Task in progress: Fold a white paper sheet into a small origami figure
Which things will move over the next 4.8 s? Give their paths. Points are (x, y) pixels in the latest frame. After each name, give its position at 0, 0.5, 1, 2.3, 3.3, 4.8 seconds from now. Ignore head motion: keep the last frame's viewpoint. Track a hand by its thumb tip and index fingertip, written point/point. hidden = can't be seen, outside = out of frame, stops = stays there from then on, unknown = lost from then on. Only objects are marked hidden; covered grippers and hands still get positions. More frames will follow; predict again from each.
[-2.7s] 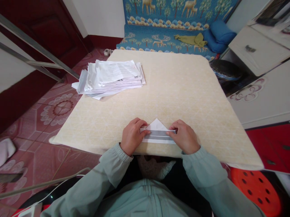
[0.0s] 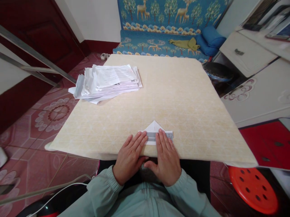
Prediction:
folded white paper with gray stripe: (154, 134) (156, 133) (156, 140) (155, 132) (155, 136) (159, 135)
left hand: (147, 156)/(149, 137) (147, 156)/(149, 137) (143, 155)/(147, 142) (148, 129)/(148, 124) (145, 130)/(149, 131) (155, 145)/(161, 135)
right hand: (144, 162)/(156, 134) (137, 165)/(149, 134) (168, 154)/(174, 134) (162, 128)/(160, 125) (163, 130)/(160, 132) (173, 132)/(170, 130)

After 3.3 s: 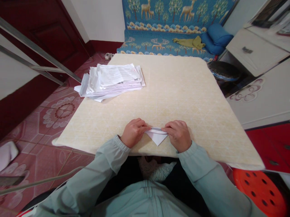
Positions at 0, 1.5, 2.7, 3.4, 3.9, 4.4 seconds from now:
folded white paper with gray stripe: (157, 134) (161, 134) (159, 135) (159, 142) (158, 147) (159, 147)
left hand: (147, 128)/(151, 129) (157, 144)/(163, 134) (152, 134)/(157, 130) (151, 139)/(150, 140) (152, 143)/(149, 141) (150, 142)/(149, 144)
right hand: (166, 129)/(162, 131) (176, 131)/(172, 129) (169, 130)/(170, 130) (168, 142)/(169, 141) (165, 143)/(165, 144) (166, 144)/(166, 145)

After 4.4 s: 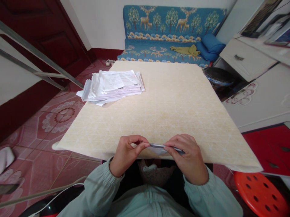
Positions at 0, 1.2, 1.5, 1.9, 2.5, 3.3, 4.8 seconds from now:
folded white paper with gray stripe: (158, 149) (158, 154) (158, 155) (157, 156) (157, 158) (159, 156) (159, 160)
left hand: (150, 144)/(149, 146) (155, 149)/(156, 150) (156, 151)/(159, 150) (156, 151)/(158, 152) (158, 152)/(161, 153) (151, 150)/(150, 153) (147, 146)/(146, 151)
right hand: (165, 145)/(165, 147) (163, 150)/(165, 149) (162, 150)/(163, 151) (163, 150)/(163, 151) (163, 150)/(163, 151) (173, 148)/(174, 151) (169, 151)/(171, 157)

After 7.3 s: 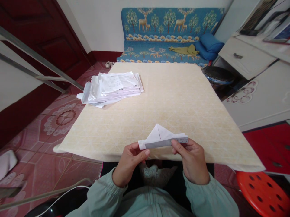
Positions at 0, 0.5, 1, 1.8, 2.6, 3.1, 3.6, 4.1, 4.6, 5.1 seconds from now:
folded white paper with gray stripe: (160, 138) (156, 138) (159, 144) (182, 142) (149, 146) (160, 153) (157, 152) (157, 150) (154, 143) (149, 147)
left hand: (151, 152)/(150, 153) (158, 144)/(157, 150) (161, 147)/(161, 154) (134, 138)/(135, 148) (150, 145)/(151, 145) (142, 149)/(140, 165) (140, 149)/(139, 166) (138, 145)/(133, 161) (152, 157)/(147, 132) (154, 152)/(149, 137)
right hand: (172, 141)/(174, 143) (167, 143)/(168, 146) (162, 148)/(161, 153) (187, 143)/(187, 154) (164, 151)/(158, 159) (168, 157)/(166, 160) (172, 153)/(170, 162) (172, 151)/(171, 165) (167, 148)/(164, 159) (159, 158)/(162, 171)

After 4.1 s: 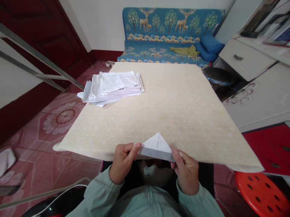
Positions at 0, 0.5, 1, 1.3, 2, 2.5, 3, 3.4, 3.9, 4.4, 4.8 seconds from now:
folded white paper with gray stripe: (157, 149) (155, 143) (150, 147) (152, 151) (156, 154) (156, 158) (154, 159) (155, 164) (158, 157) (158, 156) (154, 145)
left hand: (139, 144)/(133, 160) (153, 156)/(148, 132) (155, 151)/(150, 136) (159, 155)/(154, 141) (160, 158)/(160, 144) (152, 152)/(152, 149) (146, 152)/(150, 149) (150, 150)/(148, 156) (151, 146)/(156, 138) (155, 165)/(153, 158) (152, 149)/(152, 147)
right hand: (173, 151)/(172, 164) (168, 147)/(165, 159) (159, 157)/(162, 170) (155, 165)/(155, 153) (160, 160)/(157, 159) (162, 158)/(158, 160) (162, 154)/(158, 150) (159, 152)/(160, 154) (162, 148)/(166, 153) (161, 150)/(165, 156) (166, 139)/(160, 138)

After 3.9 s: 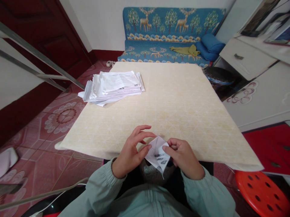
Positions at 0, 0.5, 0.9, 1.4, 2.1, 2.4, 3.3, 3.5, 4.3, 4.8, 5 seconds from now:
folded white paper with gray stripe: (158, 155) (158, 154) (154, 143) (155, 144) (156, 152) (156, 154) (161, 167) (160, 167) (159, 154) (157, 129) (155, 128)
left hand: (151, 145)/(156, 137) (155, 163)/(153, 156) (152, 147)/(152, 146) (154, 145)/(151, 146) (154, 147)/(155, 151) (154, 147)/(155, 154) (159, 153)/(160, 155) (157, 152)/(159, 154) (155, 146)/(155, 147) (157, 125)/(153, 123) (155, 125)/(153, 123)
right hand: (162, 146)/(166, 152) (161, 149)/(165, 154) (166, 138)/(160, 137) (158, 146)/(161, 148) (156, 148)/(158, 152) (157, 148)/(158, 152) (161, 148)/(159, 156) (158, 152)/(158, 156) (159, 147)/(159, 149) (156, 124)/(157, 124) (155, 125)/(157, 124)

